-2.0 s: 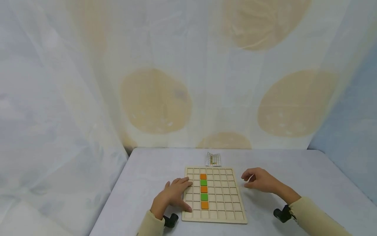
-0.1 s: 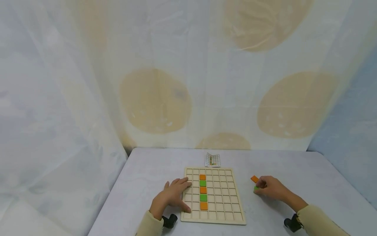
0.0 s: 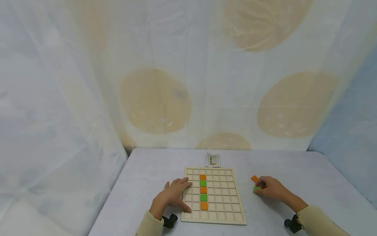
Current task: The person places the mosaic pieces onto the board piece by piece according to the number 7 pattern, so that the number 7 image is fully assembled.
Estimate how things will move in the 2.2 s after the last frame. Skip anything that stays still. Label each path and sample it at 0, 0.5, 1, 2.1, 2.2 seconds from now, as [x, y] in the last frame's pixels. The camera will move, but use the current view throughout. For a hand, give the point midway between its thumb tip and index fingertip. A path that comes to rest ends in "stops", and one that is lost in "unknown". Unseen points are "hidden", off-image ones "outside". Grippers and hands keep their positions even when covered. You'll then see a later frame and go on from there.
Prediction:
green square mosaic tile: [257, 189] [258, 184] [256, 184] [241, 183] hidden
right hand: [255, 190] [255, 186] [252, 185] [239, 185] unknown

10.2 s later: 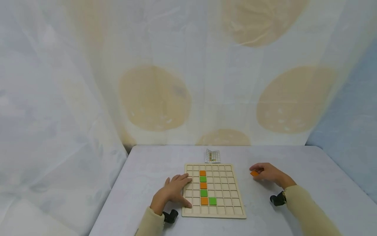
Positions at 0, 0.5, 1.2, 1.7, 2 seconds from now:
orange square mosaic tile: [254, 174] [254, 174] [253, 172] [249, 169] [244, 171]
right hand: [253, 174] [254, 175] [253, 174] [247, 170] [243, 173]

